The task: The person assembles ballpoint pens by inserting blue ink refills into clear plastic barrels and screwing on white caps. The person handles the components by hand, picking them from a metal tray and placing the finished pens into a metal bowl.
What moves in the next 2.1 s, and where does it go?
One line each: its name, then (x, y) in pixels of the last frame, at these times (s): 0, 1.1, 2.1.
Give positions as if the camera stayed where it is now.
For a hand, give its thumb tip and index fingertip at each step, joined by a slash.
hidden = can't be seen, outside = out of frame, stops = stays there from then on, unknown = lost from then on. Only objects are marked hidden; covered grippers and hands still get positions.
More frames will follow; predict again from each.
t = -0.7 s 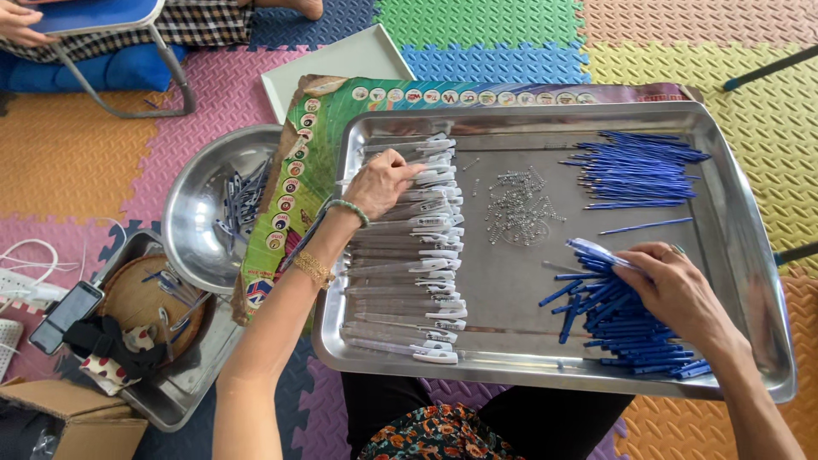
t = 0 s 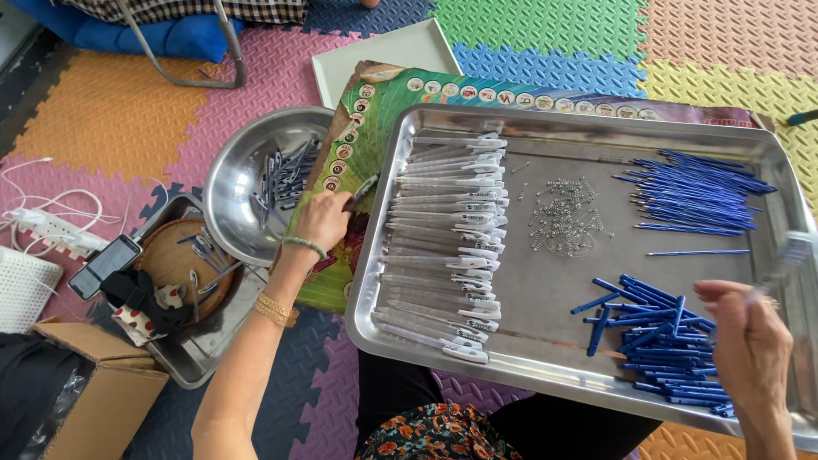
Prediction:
clear ballpoint pen with blue end: (771, 277) (631, 275) (646, 309)
white-clip ballpoint pen with blue button: (351, 203) (508, 274) (511, 277)
left hand: (346, 216)/(348, 206) (510, 275)/(528, 245) (520, 283)/(534, 249)
right hand: (731, 296)/(695, 292) (550, 261)/(561, 258) (596, 260)/(574, 262)

